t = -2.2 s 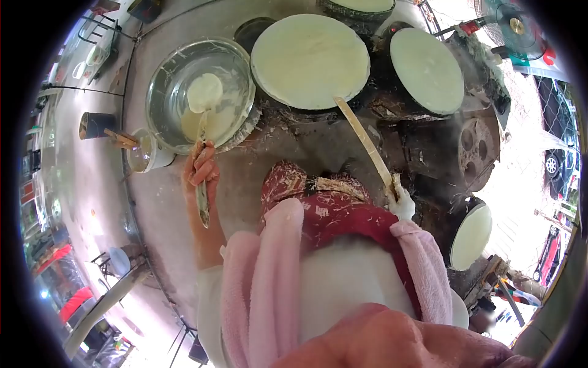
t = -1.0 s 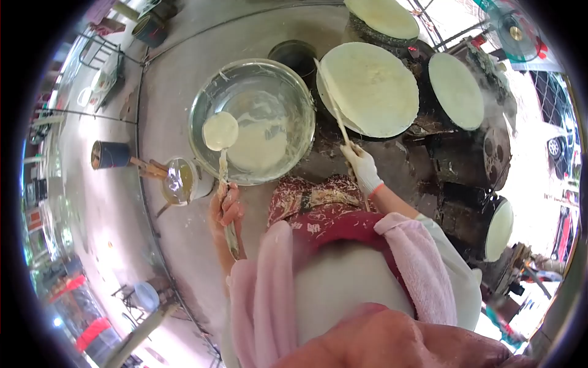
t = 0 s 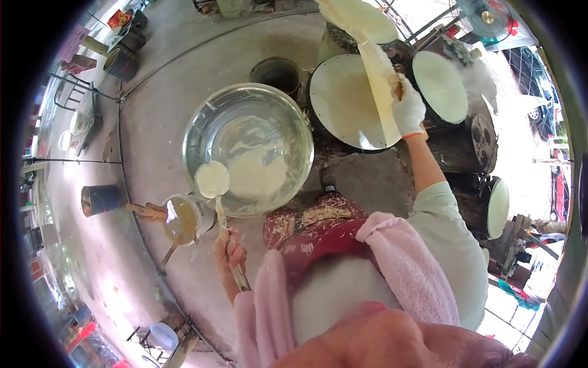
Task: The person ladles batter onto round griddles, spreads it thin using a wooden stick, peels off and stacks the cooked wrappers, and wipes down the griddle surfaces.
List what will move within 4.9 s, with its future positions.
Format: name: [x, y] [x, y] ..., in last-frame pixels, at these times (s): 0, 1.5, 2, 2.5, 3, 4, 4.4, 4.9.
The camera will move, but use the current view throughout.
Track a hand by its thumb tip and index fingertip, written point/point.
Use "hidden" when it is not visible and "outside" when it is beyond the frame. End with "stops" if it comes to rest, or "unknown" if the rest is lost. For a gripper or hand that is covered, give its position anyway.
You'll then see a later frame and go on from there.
metal ladle: [220, 210] [314, 156] [292, 181] [254, 221] [365, 83] [364, 100] [295, 209] [307, 279]
long flat wooden stick: [381, 63] [405, 25] [392, 48] [364, 91] [391, 96] [379, 121] [325, 216] [335, 267]
thin round cooked wrapper: [372, 60] [359, 22] stops
dark wiping rag: hidden hidden hidden hidden [512, 78] [493, 71] [432, 112] [323, 86]
left hand: [218, 235]/[231, 231] [333, 178]/[328, 171] [319, 190]/[310, 199] [283, 220]/[274, 229] [392, 124]/[379, 118] [382, 120]/[373, 115] [311, 221]/[316, 212] [323, 282]/[322, 273]
right hand: [398, 92]/[399, 78] [397, 27]/[399, 29] [400, 74]/[399, 65] [396, 130]/[389, 111] [447, 112]/[431, 98] [493, 73]/[491, 70] [399, 126]/[393, 115] [304, 105]/[304, 100]

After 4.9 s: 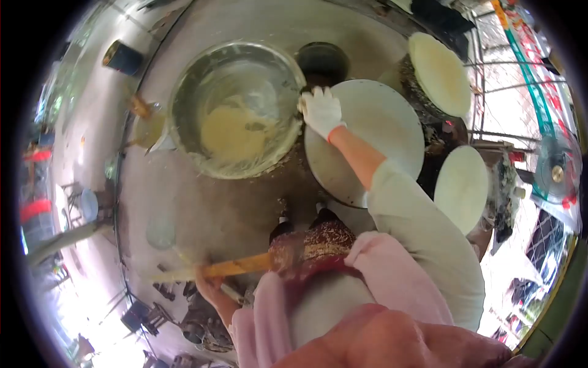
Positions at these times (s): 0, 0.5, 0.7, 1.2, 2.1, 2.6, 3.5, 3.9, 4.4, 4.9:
metal ladle: [186, 259] [184, 207] [189, 209] [183, 221] [165, 202] [178, 219] [186, 232] [195, 188] [262, 148] [414, 268]
long flat wooden stick: [216, 270] [211, 231] [216, 235] [210, 243] [185, 230] [207, 248] [224, 260] [219, 229] [240, 171] [386, 278]
dark wiping rag: [307, 97] [423, 174] [423, 105] [425, 116] [417, 177] [415, 101] [300, 127] [422, 108] [332, 239] [360, 340]
left hand: [195, 272]/[203, 264] [191, 230]/[206, 226] [192, 229]/[207, 226] [193, 241]/[200, 234] [168, 220]/[176, 214] [183, 242]/[191, 234] [195, 254]/[203, 244] [194, 221]/[203, 209] [268, 169]/[276, 163] [401, 276]/[399, 268]
right hand: [304, 105]/[308, 101] [427, 167]/[428, 170] [416, 110]/[416, 107] [420, 114]/[423, 113] [418, 175]/[425, 174] [415, 101]/[420, 104] [309, 141]/[308, 139] [417, 103]/[420, 107] [325, 240]/[335, 235] [366, 342]/[368, 337]

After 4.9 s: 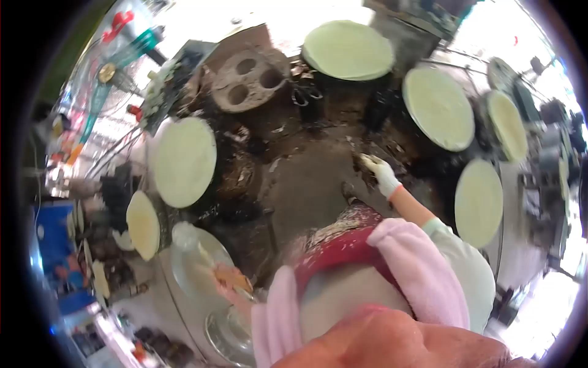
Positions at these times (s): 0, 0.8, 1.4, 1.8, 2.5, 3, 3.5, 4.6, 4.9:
metal ladle: [206, 259] [201, 145] [246, 63] [248, 59] [244, 72] [251, 87] [294, 89] [308, 164] [273, 281]
long flat wooden stick: [226, 274] [223, 165] [266, 82] [272, 79] [262, 98] [266, 116] [312, 121] [336, 187] [284, 289]
dark wiping rag: [365, 168] [393, 62] outside [408, 8] hidden hidden hidden hidden hidden
thin round cooked wrapper: [438, 109] [438, 109] [438, 109] [438, 109] [438, 109] [447, 103] [494, 88] [509, 120] hidden
left hand: [213, 274]/[216, 266] [202, 155]/[210, 154] [246, 69]/[256, 72] [248, 64]/[259, 67] [247, 82]/[251, 87] [248, 96]/[254, 100] [296, 101]/[300, 105] [319, 179]/[324, 178] [285, 278]/[295, 278]
right hand: [363, 160]/[359, 155] [409, 54]/[390, 53] [417, 1]/outside outside [410, 75]/[429, 65] [438, 89]/[440, 82] [514, 64]/[516, 61] [506, 136]/[513, 142] [344, 223]/[326, 200]

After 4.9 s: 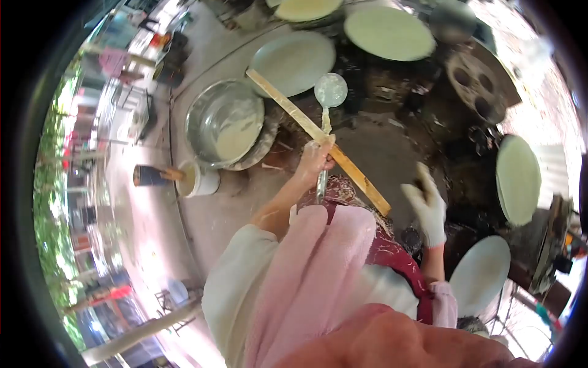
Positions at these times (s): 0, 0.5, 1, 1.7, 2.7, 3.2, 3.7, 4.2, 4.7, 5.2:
metal ladle: [326, 124] [212, 144] [227, 162] [230, 132] [157, 151] [153, 121] [167, 113] [223, 56] [292, 47] [206, 36]
long flat wooden stick: [319, 138] [237, 120] [227, 141] [230, 131] [220, 168] [227, 101] [256, 77] [321, 43] [316, 45] [304, 43]
left hand: [333, 136]/[332, 148] [214, 145]/[219, 151] [228, 160]/[227, 163] [230, 146]/[230, 146] [152, 160]/[156, 155] [151, 121]/[154, 118] [167, 112]/[172, 112] [218, 58]/[227, 58] [298, 50]/[290, 52] [221, 44]/[220, 42]
right hand: [406, 189]/[420, 168] [243, 139]/[252, 134] [229, 143]/[232, 147] [228, 130]/[231, 136] [243, 205]/[250, 188] [240, 155]/[246, 146] [264, 119]/[271, 111] [335, 71]/[338, 70] [329, 71]/[335, 66] [313, 64]/[322, 60]

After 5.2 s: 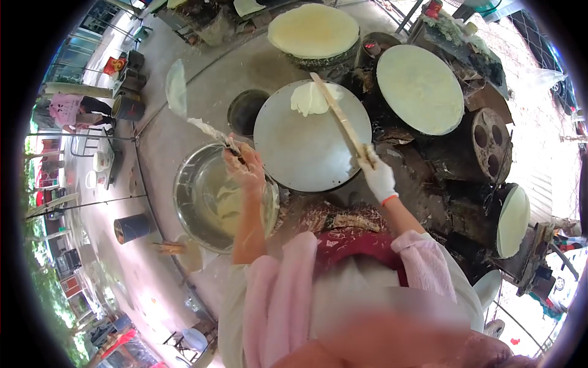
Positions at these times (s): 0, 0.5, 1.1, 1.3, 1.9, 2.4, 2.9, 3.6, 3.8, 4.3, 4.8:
metal ladle: [204, 127] [223, 177] [237, 205] [245, 210] [254, 218] [259, 221] [269, 226] [269, 188] [278, 196] [284, 221] [239, 269]
long flat wooden stick: [343, 120] [341, 121] [325, 122] [325, 118] [327, 108] [311, 108] [311, 126] [315, 114] [324, 140] [346, 164] [333, 166]
left hand: [237, 145]/[231, 137] [247, 196]/[246, 192] [258, 217]/[261, 221] [264, 219]/[269, 223] [280, 226]/[284, 230] [283, 227]/[287, 232] [291, 233]/[295, 236] [284, 206]/[276, 209] [291, 221]/[281, 218] [294, 235]/[291, 229] [257, 277]/[253, 275]
right hand: [362, 160]/[367, 149] [359, 159]/[362, 151] [359, 146]/[359, 134] [359, 142]/[355, 135] [368, 113]/[359, 104] [355, 107]/[345, 103] [353, 116]/[340, 113] [356, 106]/[344, 101] [359, 127]/[346, 125] [356, 189]/[353, 193] [338, 191]/[341, 194]

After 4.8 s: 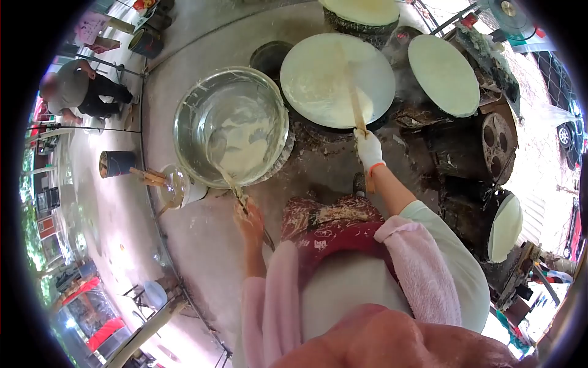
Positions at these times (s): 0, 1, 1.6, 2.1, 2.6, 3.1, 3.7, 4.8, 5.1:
metal ladle: [231, 184] [306, 173] [311, 160] [330, 149] [344, 117] [347, 75] [330, 84] [504, 236] [521, 223]
long flat wooden stick: [356, 106] [384, 118] [380, 68] [399, 78] [399, 90] [391, 105] [376, 109] [503, 239] [498, 238]
left hand: [249, 199]/[245, 195] [327, 190]/[326, 188] [335, 181]/[334, 181] [347, 163]/[349, 169] [355, 130]/[357, 139] [352, 75]/[352, 81] [307, 92]/[310, 91] [502, 231]/[498, 241] [520, 220]/[516, 229]
right hand: [356, 130]/[356, 137] [404, 125]/[407, 127] [405, 85]/[406, 75] [412, 109]/[411, 103] [421, 115]/[416, 114] [403, 138]/[403, 131] [387, 133]/[386, 128] [488, 260]/[495, 257] [495, 255]/[501, 246]

